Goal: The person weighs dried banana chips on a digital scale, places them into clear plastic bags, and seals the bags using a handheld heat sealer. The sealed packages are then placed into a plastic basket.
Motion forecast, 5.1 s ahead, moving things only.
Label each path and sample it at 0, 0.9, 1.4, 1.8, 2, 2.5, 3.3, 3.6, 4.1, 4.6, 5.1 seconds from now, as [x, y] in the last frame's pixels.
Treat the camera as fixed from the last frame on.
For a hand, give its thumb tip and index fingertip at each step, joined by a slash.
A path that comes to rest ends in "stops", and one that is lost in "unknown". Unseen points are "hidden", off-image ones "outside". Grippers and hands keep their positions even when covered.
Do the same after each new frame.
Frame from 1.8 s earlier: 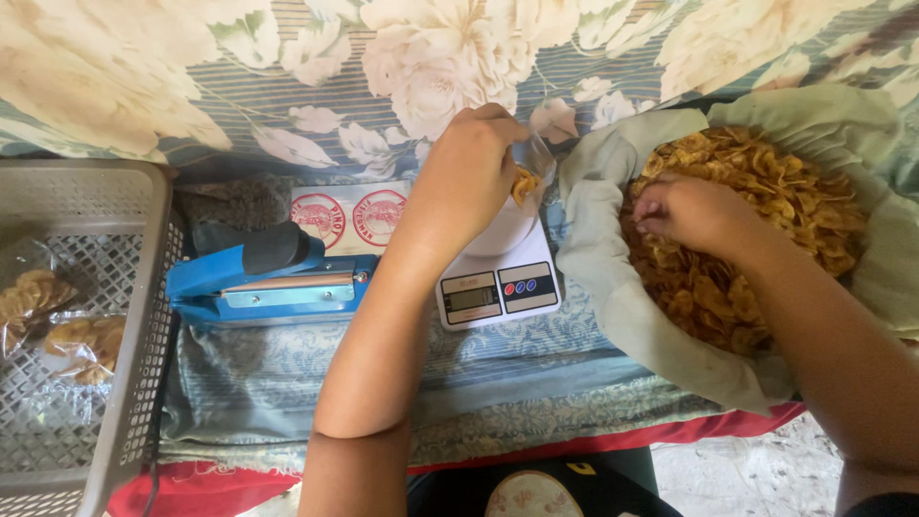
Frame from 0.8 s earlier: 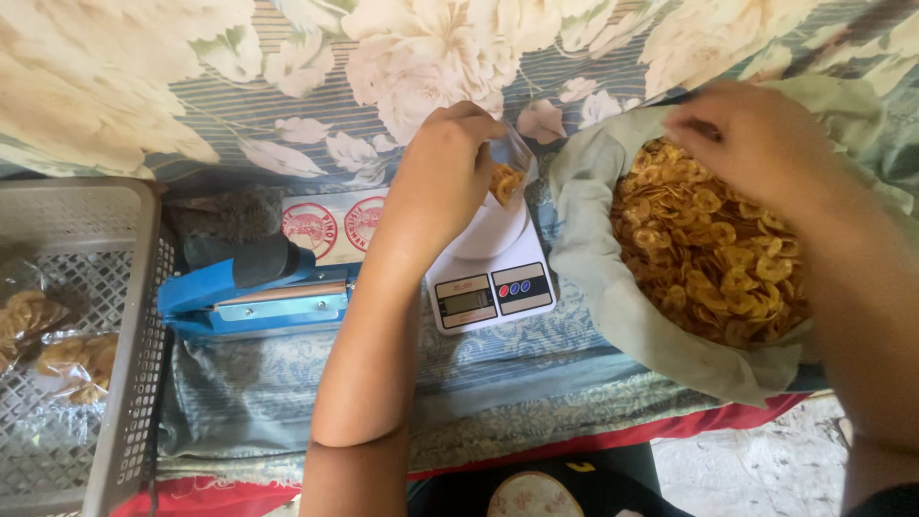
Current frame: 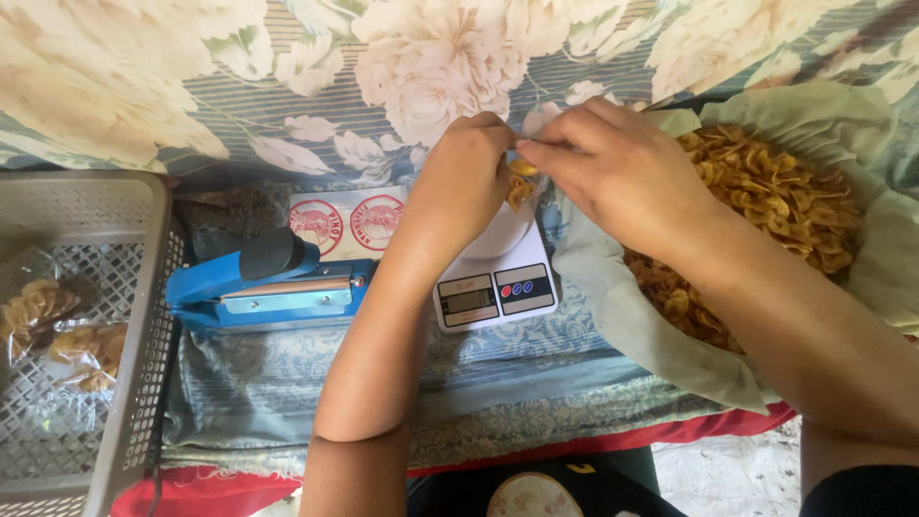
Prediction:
clear plastic bag of banana chips: [521, 180] [511, 178] [515, 179] [512, 182] [501, 183] [527, 170] [523, 161] [510, 149] [479, 147] [488, 200] [484, 192]
left hand: [499, 169]/[515, 149] [483, 154]/[502, 138] [489, 156]/[512, 140] [490, 159]/[506, 149] [478, 152]/[501, 147] [502, 177]/[480, 169] [469, 207]/[420, 91] [407, 211]/[410, 201] [374, 220]/[364, 212] [432, 243]/[445, 178] [424, 203]/[452, 167]
right hand: [555, 176]/[527, 153] [690, 225]/[683, 210] [690, 188]/[677, 177] [534, 177]/[505, 156] [549, 199]/[520, 179] [563, 162]/[578, 153] [543, 129]/[543, 121] [541, 124]/[543, 118] [510, 135]/[504, 126] [527, 229]/[520, 220] [543, 247]/[535, 239]

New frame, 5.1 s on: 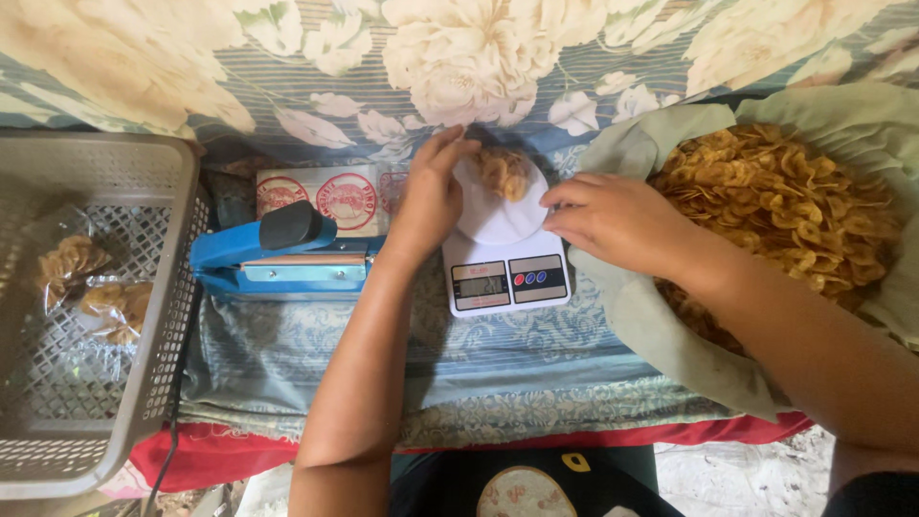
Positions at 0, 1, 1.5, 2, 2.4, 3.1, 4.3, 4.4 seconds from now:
clear plastic bag of banana chips: [504, 175] [504, 175] [514, 177] [534, 156] [536, 154] [513, 152] [519, 159] [523, 162]
left hand: [441, 182]/[472, 147] [470, 257]/[500, 237] [489, 169]/[494, 157] [525, 187]/[519, 110] [491, 151]/[518, 132] [465, 140]/[486, 114] [502, 168]/[498, 138] [509, 167]/[503, 145]
right hand: [558, 236]/[550, 227] [671, 197]/[661, 176] [520, 199]/[511, 150] [544, 134]/[547, 125] [541, 131]/[545, 125] [552, 138]/[551, 133] [547, 157]/[543, 144] [549, 153]/[545, 137]

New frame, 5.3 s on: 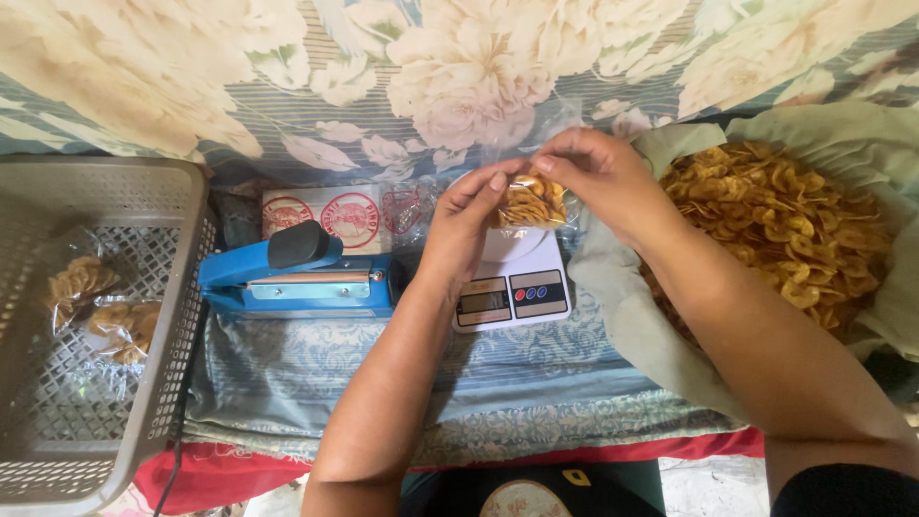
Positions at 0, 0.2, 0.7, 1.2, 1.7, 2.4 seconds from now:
clear plastic bag of banana chips: [531, 187] [529, 182] [526, 187] [529, 197] [523, 204] [521, 215]
right hand: [545, 167]/[539, 163] [549, 157]/[537, 146] [544, 179]/[540, 172] [551, 176]/[550, 173] [551, 176]/[537, 165] [543, 196]/[539, 193]

